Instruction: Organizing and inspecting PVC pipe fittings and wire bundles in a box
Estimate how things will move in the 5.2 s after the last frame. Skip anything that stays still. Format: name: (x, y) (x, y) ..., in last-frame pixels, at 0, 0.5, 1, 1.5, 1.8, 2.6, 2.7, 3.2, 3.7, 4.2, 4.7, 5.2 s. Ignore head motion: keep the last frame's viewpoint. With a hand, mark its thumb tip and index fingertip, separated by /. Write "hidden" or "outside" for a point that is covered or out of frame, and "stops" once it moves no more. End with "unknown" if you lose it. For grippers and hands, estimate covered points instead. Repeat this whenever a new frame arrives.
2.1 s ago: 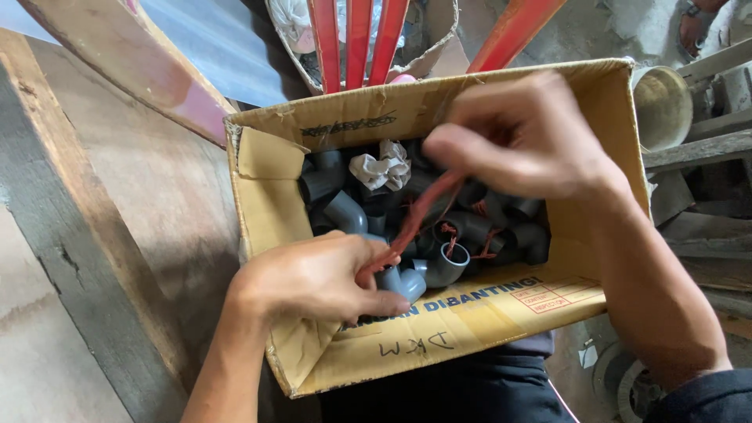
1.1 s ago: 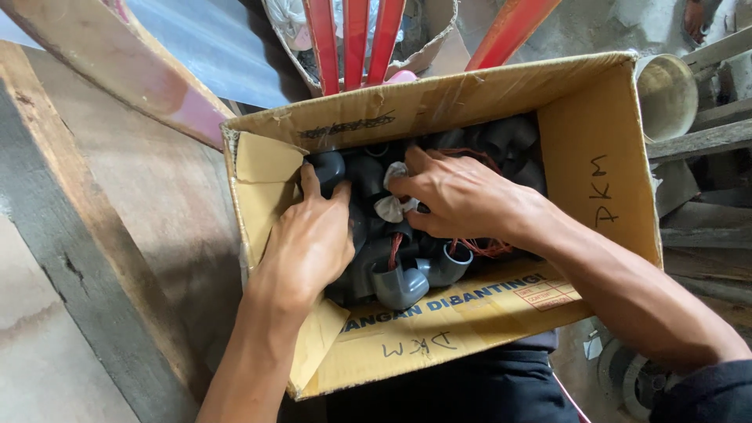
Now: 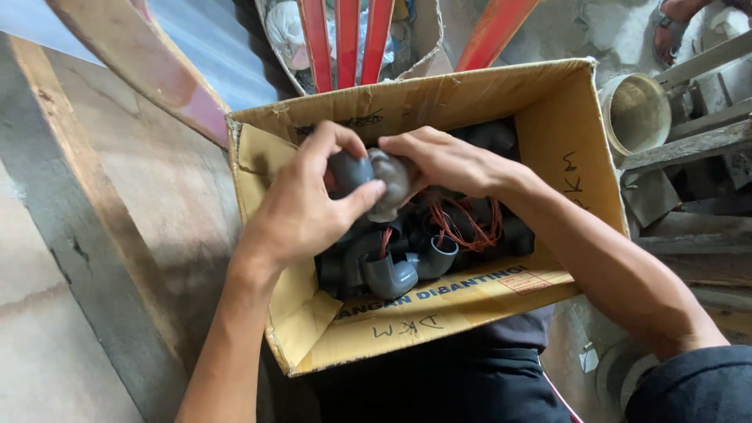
crumpled white cloth: (391, 182) (375, 170) (398, 123) (396, 131) (410, 144) (399, 108) (396, 110) (404, 126) (404, 141) (395, 103) (396, 142) (412, 106)
gray PVC elbow fitting: (350, 174) (337, 153) (341, 102) (351, 88) (377, 117) (368, 121) (365, 132) (364, 145) (350, 138) (326, 88) (327, 88) (329, 97)
left hand: (379, 189)/(359, 160) (352, 160)/(330, 131) (355, 140)/(324, 116) (351, 143)/(340, 90) (363, 162)/(368, 103) (373, 163)/(368, 110) (383, 168)/(369, 127) (343, 121)/(349, 156) (315, 103)/(328, 127) (341, 121)/(295, 100) (340, 130)/(296, 160) (340, 136)/(308, 98)
right hand: (380, 143)/(383, 177) (369, 158)/(356, 146) (390, 130)/(389, 122) (382, 130)/(374, 123) (386, 128)/(366, 129) (400, 119)/(385, 97) (402, 117)/(382, 102) (404, 119)/(385, 126) (374, 174)/(373, 131) (387, 128)/(371, 115) (381, 139)/(372, 124) (413, 105)/(402, 91)

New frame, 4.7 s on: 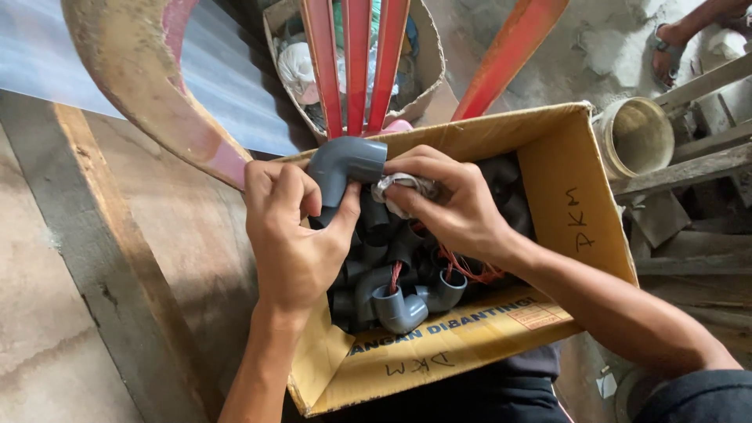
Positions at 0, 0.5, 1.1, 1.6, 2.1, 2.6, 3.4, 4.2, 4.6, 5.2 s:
crumpled white cloth: (403, 192) (417, 157) (419, 187) (418, 190) (431, 203) (423, 179) (433, 193) (393, 212) stops
red wire bundle: (472, 268) (472, 268) (472, 268) (472, 268) (472, 268) (472, 268) (472, 268) (470, 252) (475, 254) (488, 240)
gray PVC elbow fitting: (342, 165) (342, 168) (340, 185) (369, 211) (382, 211) (371, 201) (375, 202) (362, 238) (363, 206) (346, 202)
left hand: (351, 182)/(311, 214) (351, 187)/(321, 154) (362, 192)/(343, 161) (363, 191)/(373, 182) (398, 239)/(398, 195) (392, 216)/(374, 175) (390, 212)/(376, 175) (384, 229)/(355, 230) (353, 185)/(363, 193) (324, 165)/(350, 182)
right hand: (389, 189)/(380, 175) (418, 158)/(408, 145) (392, 196)/(408, 174) (412, 200)/(390, 184) (410, 209)/(419, 217) (404, 191)/(420, 177) (415, 184)/(404, 195) (489, 206)/(491, 207) (459, 190)/(462, 193) (424, 186)/(425, 201)

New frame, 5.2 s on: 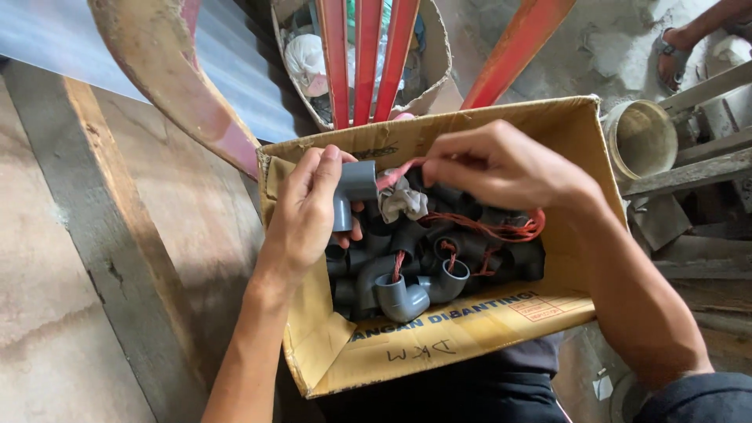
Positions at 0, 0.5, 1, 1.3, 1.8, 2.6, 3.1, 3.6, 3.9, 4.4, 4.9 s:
red wire bundle: (493, 226) (496, 231) (498, 237) (492, 251) (473, 272) (465, 246) (435, 202) (358, 191) (396, 200) (407, 224) (429, 246)
gray PVC elbow fitting: (351, 188) (351, 186) (356, 190) (366, 199) (386, 230) (390, 197) (440, 139) (404, 182) (435, 188) (431, 210) (437, 223)
left hand: (332, 149)/(356, 169) (331, 149)/(355, 162) (339, 153)/(358, 165) (356, 163)/(369, 174) (400, 203)/(403, 218) (365, 162)/(366, 195) (380, 230)/(360, 226) (390, 197)/(388, 178) (377, 185)/(379, 207) (399, 270)/(381, 284) (398, 273)/(373, 282)
right hand: (430, 173)/(431, 188) (426, 162)/(433, 176) (423, 196)/(397, 148) (407, 197)/(372, 126) (426, 174)/(366, 150) (392, 193)/(389, 197) (450, 113)/(436, 133) (417, 209)/(398, 164) (449, 213)/(418, 178) (464, 223)/(411, 211) (456, 235)/(432, 225)

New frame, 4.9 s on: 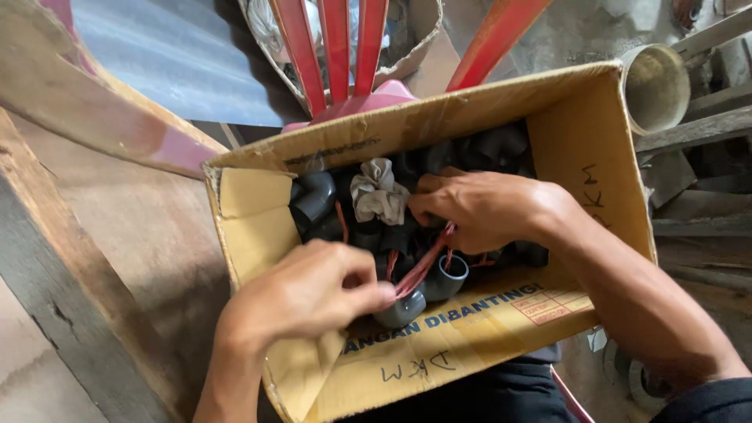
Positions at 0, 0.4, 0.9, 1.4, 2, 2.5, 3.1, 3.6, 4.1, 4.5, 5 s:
crumpled white cloth: (378, 192) (378, 192) (371, 201) (384, 212) (393, 226) (403, 224) (433, 264) (387, 288) (358, 232) (363, 250) (371, 257)
red wire bundle: (423, 264) (461, 287) stops
gray PVC elbow fitting: hidden hidden hidden hidden hidden (346, 238) (390, 234) (378, 216) (392, 210) (400, 206) (395, 211)
left hand: (390, 295)/(362, 304) (349, 229)/(342, 228) (344, 248)/(328, 240) (334, 246)/(326, 242) (343, 257)/(321, 236) (359, 262)/(344, 239) (394, 274)/(390, 213) (391, 263)/(397, 226) (369, 232)/(372, 213) (376, 244)/(378, 229) (386, 262)/(382, 232)
right hand: (453, 238)/(426, 226) (436, 268)/(420, 239) (403, 259)/(396, 227) (393, 214)/(393, 168) (397, 229)/(385, 198) (404, 225)/(399, 195) (409, 261)/(368, 213) (402, 257)/(373, 205) (399, 247)/(369, 170) (410, 261)/(369, 174) (407, 262)/(367, 176)

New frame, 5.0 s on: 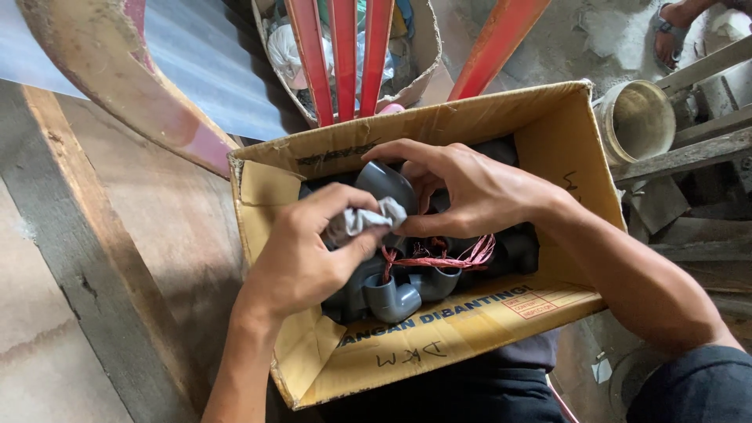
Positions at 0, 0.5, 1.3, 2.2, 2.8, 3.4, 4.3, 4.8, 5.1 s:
crumpled white cloth: (367, 220) (335, 195) (333, 202) (364, 216) (338, 203) (349, 214) (333, 211) (339, 213) (342, 217)
gray PVC elbow fitting: (389, 190) (387, 214) (382, 216) (399, 208) (376, 208) (384, 188) (364, 210) (367, 195) (364, 189)
left hand: (381, 234)/(378, 207) (351, 191)/(338, 178) (341, 189)/(331, 180) (376, 210)/(373, 195) (350, 190)/(348, 178) (367, 198)/(372, 187) (340, 175)/(359, 189) (372, 200)/(382, 197) (363, 180)/(360, 219)
right hand: (399, 234)/(366, 161) (397, 244)/(361, 172) (390, 231)/(360, 178) (390, 239)/(374, 195) (390, 234)/(372, 198) (369, 216)/(379, 139) (372, 240)/(357, 165) (363, 232)/(353, 149) (365, 214)/(350, 162)

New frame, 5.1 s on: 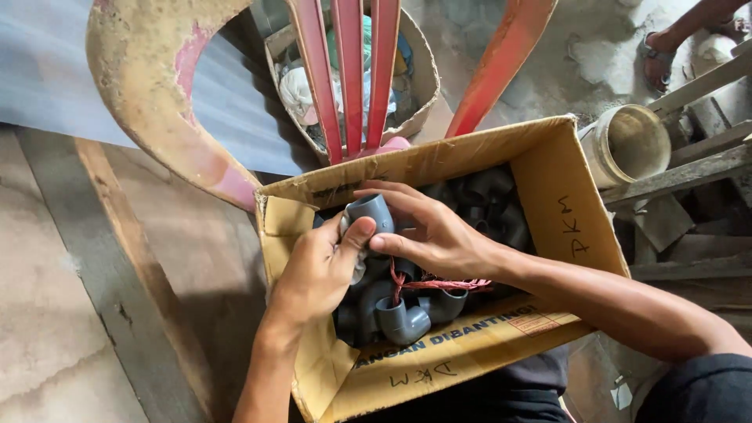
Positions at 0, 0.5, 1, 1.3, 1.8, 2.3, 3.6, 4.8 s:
crumpled white cloth: (351, 244) (371, 233) (358, 247) (356, 244) (383, 227) (380, 230) (378, 243) (312, 225)
gray PVC elbow fitting: (370, 219) (389, 197) (385, 247) (390, 246) (410, 240) (411, 255) (418, 254) (356, 236)
left hand: (369, 211)/(367, 245) (371, 227)/(369, 184) (361, 221)/(366, 220) (358, 214)/(357, 247) (421, 263)/(375, 192) (412, 243)/(371, 229) (402, 251)/(396, 225) (335, 200)/(343, 213)
right hand: (372, 241)/(357, 195) (377, 217)/(394, 167) (372, 279)/(369, 236) (378, 270)/(382, 227) (392, 187)/(392, 210) (390, 209)/(394, 256) (392, 208)/(405, 268) (379, 228)/(359, 214)

